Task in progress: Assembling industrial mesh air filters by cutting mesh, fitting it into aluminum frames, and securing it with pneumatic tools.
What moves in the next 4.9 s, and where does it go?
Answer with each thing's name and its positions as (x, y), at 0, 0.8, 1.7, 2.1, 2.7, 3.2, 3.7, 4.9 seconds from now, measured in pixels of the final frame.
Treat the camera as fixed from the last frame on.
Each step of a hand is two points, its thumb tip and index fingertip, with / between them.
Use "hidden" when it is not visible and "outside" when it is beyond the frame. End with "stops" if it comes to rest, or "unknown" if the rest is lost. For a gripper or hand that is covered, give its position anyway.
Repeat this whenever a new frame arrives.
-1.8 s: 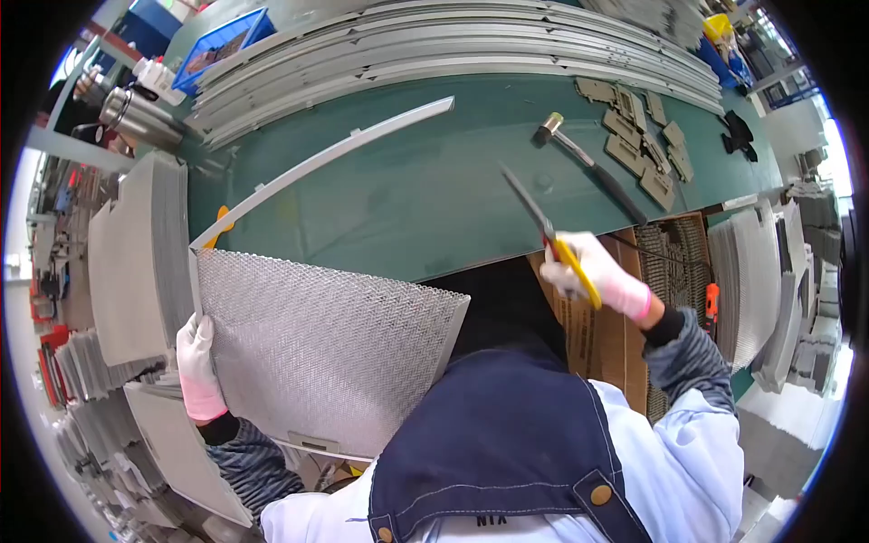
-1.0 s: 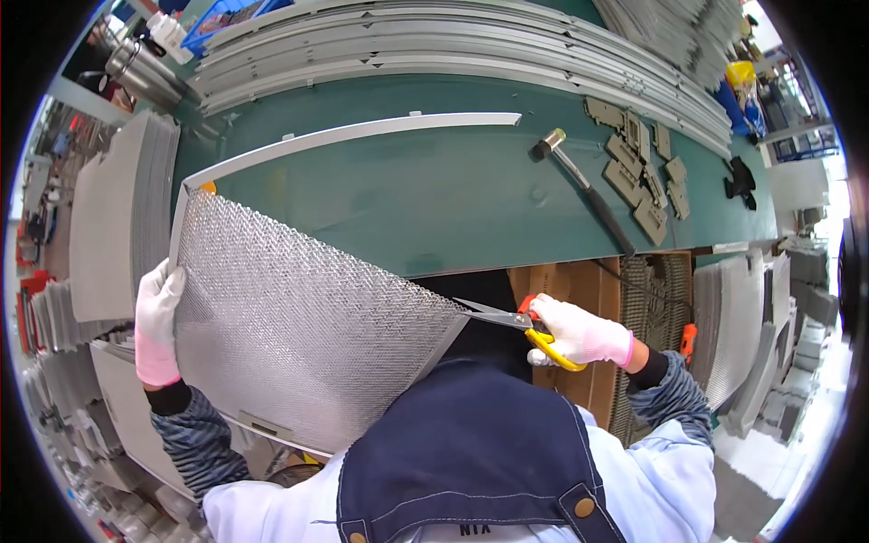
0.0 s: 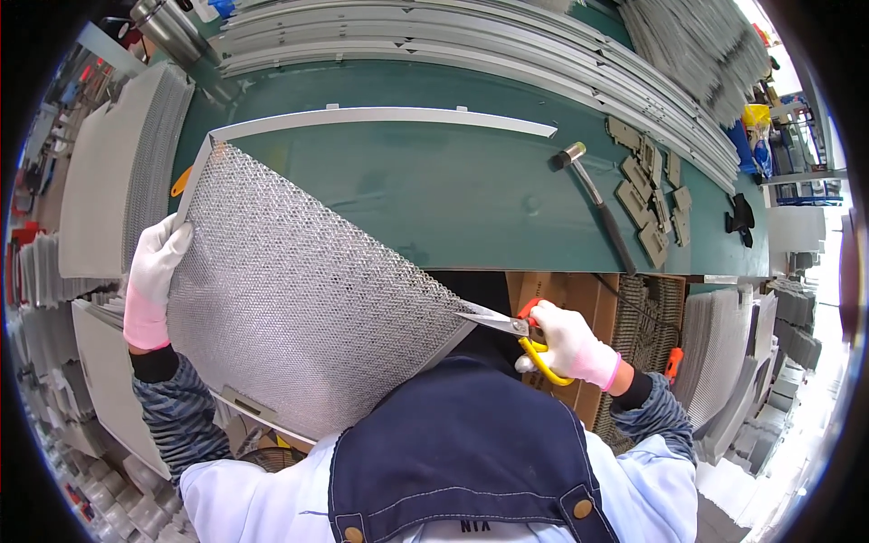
scissors with yellow and red handles: (520, 329) (513, 329) (524, 329) (510, 326) (515, 329) (501, 319) (490, 320) (479, 316)
left hand: (189, 223)/(203, 221) (190, 219)/(205, 216) (190, 223)/(201, 223) (194, 217)/(204, 217) (197, 215)/(211, 209) stops
right hand: (515, 369)/(529, 326) (505, 363)/(522, 334) (529, 378)/(536, 335) (516, 373)/(519, 326) (519, 377)/(527, 334) (490, 371)/(510, 317) (485, 361)/(504, 323) (470, 365)/(496, 322)

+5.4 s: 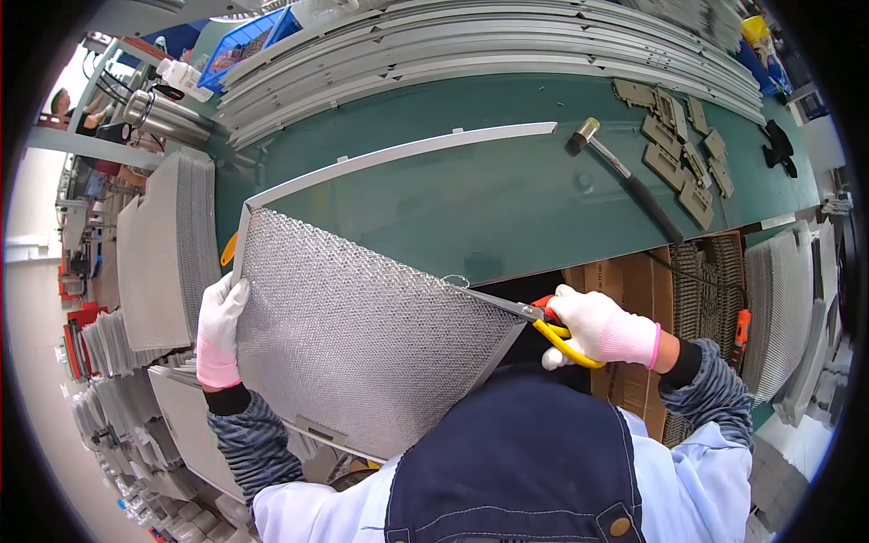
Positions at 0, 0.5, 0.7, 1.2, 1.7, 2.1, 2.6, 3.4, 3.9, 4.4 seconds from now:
scissors with yellow and red handles: (532, 314) (518, 310) (521, 308) (531, 294) (527, 299) (499, 291) (502, 292) (482, 279) (474, 279) (467, 282)
left hand: (245, 278)/(258, 274) (249, 280)/(258, 283) (251, 278)/(259, 284) (254, 278)/(264, 281) (252, 281)/(262, 286) (251, 280)/(264, 281) (257, 279)/(268, 283) (256, 280)/(267, 284) (259, 275)/(270, 277) (259, 282)/(265, 291)
right hand: (540, 361)/(547, 315) (520, 370)/(532, 305) (523, 360)/(537, 301) (531, 336)/(551, 306) (539, 358)/(531, 297) (503, 351)/(507, 282) (495, 344)/(515, 291) (493, 338)/(495, 269) (474, 345)/(494, 271) (464, 329)/(487, 281)

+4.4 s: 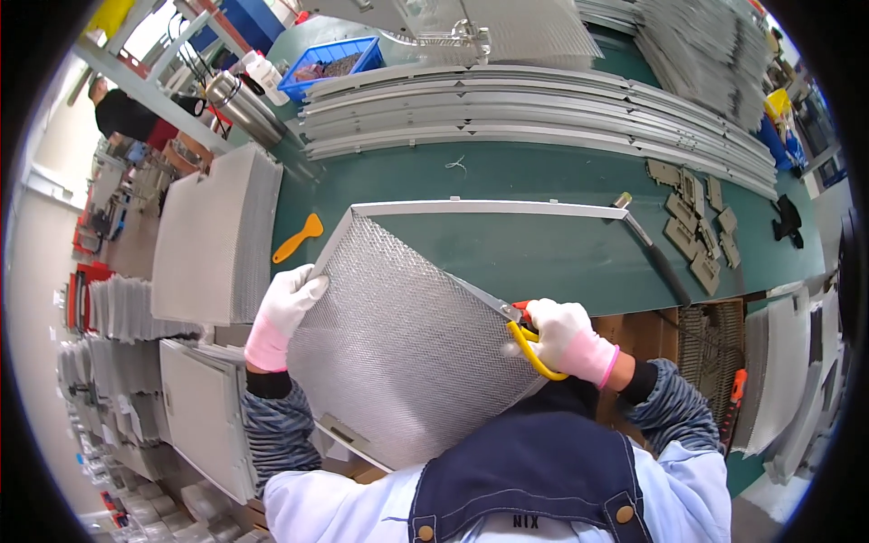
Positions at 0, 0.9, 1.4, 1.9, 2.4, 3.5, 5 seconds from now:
aluminum-framed mesh filter: (399, 339) (411, 275) (392, 240) (396, 292) (361, 377) (494, 323) (458, 331)
scissors with yellow and red handles: (511, 314) (738, 73) hidden hidden hidden hidden hidden
left hand: (325, 277)/(326, 287) (316, 249)/(320, 244) (340, 250)/(340, 253) (315, 281)/(317, 280) (264, 345)/(275, 347) (321, 275)/(299, 228) (324, 256)/(321, 233)
right hand: (503, 354)/(527, 317) (748, 92)/(751, 70) unknown

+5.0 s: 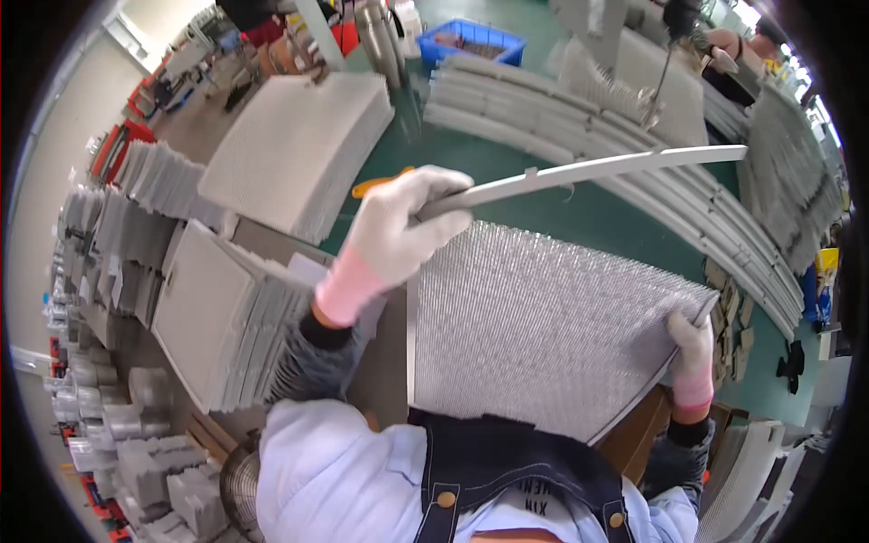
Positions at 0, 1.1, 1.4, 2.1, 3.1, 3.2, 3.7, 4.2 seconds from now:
aluminum-framed mesh filter: (536, 329) (538, 338) (534, 325) (578, 325) (598, 332) (602, 330) (597, 328) (606, 330)
left hand: (459, 211)/(460, 190) (418, 240)/(427, 227) (422, 234)/(423, 155) (467, 241)/(506, 212) (608, 267)/(631, 248) (608, 268)/(616, 256) (599, 258)/(591, 253) (609, 258)/(603, 253)
right hand: (672, 317)/(667, 287) (681, 333)/(676, 305) (667, 317)/(665, 284) (725, 278)/(702, 233) (709, 256)/(671, 234) (709, 253)/(665, 234) (659, 290)/(687, 248) (677, 285)/(694, 250)

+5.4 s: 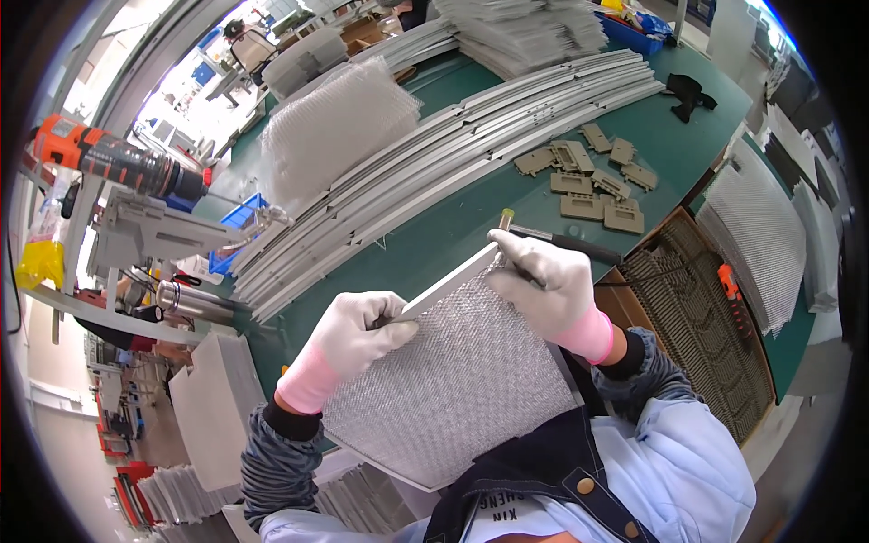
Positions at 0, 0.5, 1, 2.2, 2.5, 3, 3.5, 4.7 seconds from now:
aluminum-framed mesh filter: (451, 377) (442, 380) (439, 388) (439, 388) (440, 388) (445, 401) (461, 332) (375, 395)
left hand: (412, 327)/(407, 328) (403, 320)/(411, 294) (431, 346)/(429, 286) (405, 308)/(409, 294) (409, 321)/(410, 314) (439, 334)/(404, 309) (418, 444)/(413, 432) (291, 429)/(289, 410)
right hand: (496, 277)/(492, 234) (479, 262)/(464, 242) (485, 265)/(474, 244) (468, 247)/(457, 245) (472, 288)/(464, 263) (475, 287)/(466, 261) (595, 200)/(575, 196) (555, 405)/(548, 359)

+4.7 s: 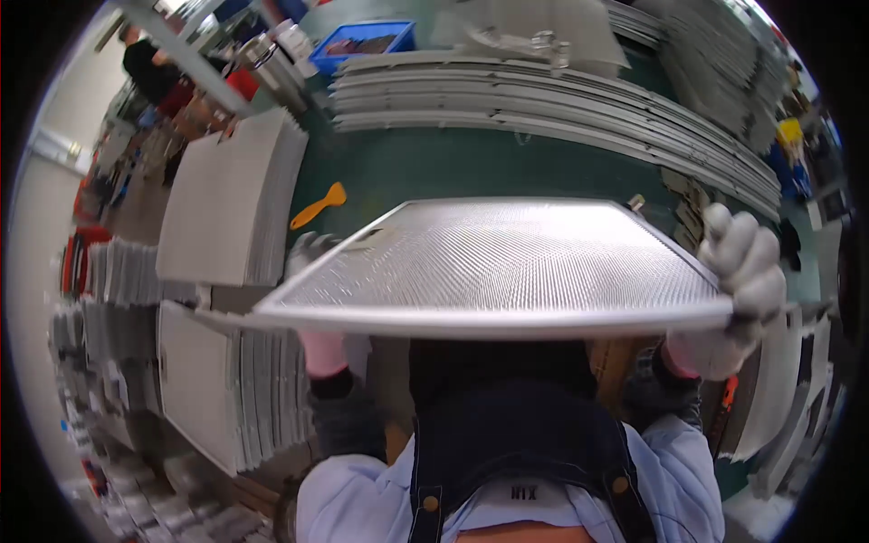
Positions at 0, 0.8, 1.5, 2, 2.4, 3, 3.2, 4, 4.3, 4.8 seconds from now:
aluminum-framed mesh filter: (505, 258) (453, 116) (431, 101) (428, 109) (359, 234) (432, 172) (383, 119) (399, 106) (398, 104) (405, 100)
small mallet with black grip: (638, 208) (659, 157) (669, 128) (698, 108) (650, 217) (655, 218) (659, 219) (708, 230) stops
left hand: (313, 251)/(319, 231) (576, 137)/(574, 67) (574, 103)/(554, 78) (568, 114)/(551, 92) (304, 413)/(200, 330) (464, 269)/(375, 200) (506, 162)/(491, 103) (563, 113)/(554, 76) (574, 110)/(568, 77) (573, 113)/(556, 94)
right hand: (746, 341)/(726, 312) (622, 164)/(610, 141) (630, 113)/(616, 117) (623, 99)/(618, 96) (647, 209)/(650, 205) unknown

